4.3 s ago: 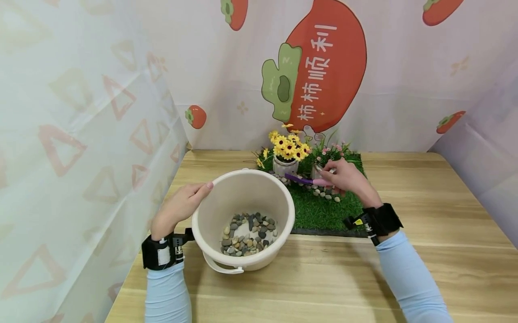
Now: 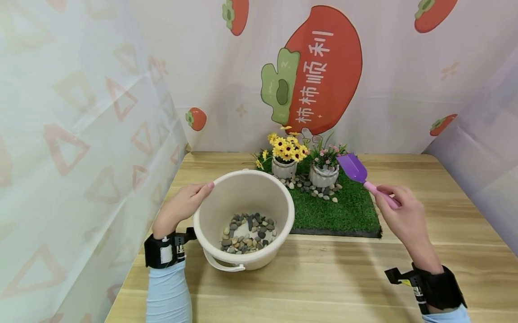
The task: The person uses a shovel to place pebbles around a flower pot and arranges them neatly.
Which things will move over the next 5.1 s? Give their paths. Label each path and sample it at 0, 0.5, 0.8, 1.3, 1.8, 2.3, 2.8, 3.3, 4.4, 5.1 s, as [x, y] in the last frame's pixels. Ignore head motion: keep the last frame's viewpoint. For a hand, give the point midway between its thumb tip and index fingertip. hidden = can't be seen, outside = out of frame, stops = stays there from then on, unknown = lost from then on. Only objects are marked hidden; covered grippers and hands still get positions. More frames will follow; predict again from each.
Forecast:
purple shovel with pink handle: [365, 183] [374, 189] [381, 190] [398, 189] [403, 188] [408, 186] [406, 185] [405, 185] [400, 192] [399, 195]
right hand: [374, 192] [384, 199] [391, 200] [410, 200] [415, 198] [417, 193] [414, 189] [413, 189] [406, 196] [401, 199]

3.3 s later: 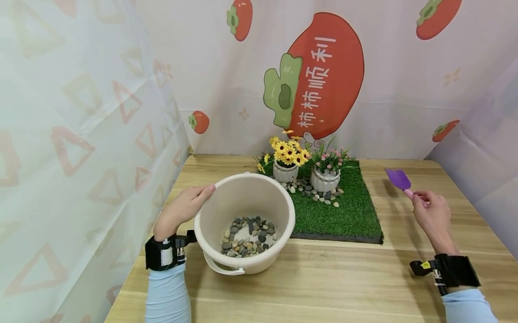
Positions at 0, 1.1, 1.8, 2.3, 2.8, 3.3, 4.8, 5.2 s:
purple shovel with pink handle: [406, 190] [402, 197] [401, 200] stops
beige plastic bucket of pebbles: [244, 224] [244, 224] [244, 224] [244, 224] [244, 224] [244, 224] [243, 222] [235, 215]
left hand: [211, 191] [211, 191] [212, 191] [212, 191] [207, 184] [199, 195] [191, 221] [181, 212]
right hand: [415, 195] [408, 201] [403, 204] [405, 209] [383, 177] [329, 168] [278, 191] [272, 182]

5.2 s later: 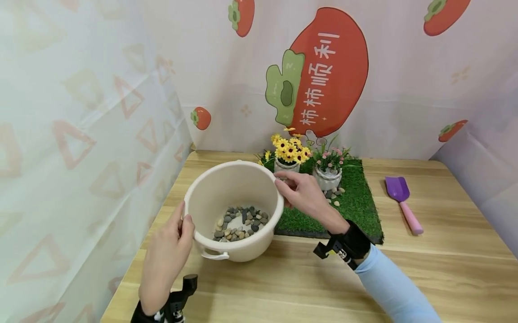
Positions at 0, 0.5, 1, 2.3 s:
beige plastic bucket of pebbles: [234, 212] [223, 188] [216, 170] [214, 164]
left hand: [180, 208] [174, 180] [170, 156] [172, 154]
right hand: [272, 180] [258, 161] [245, 150] [236, 149]

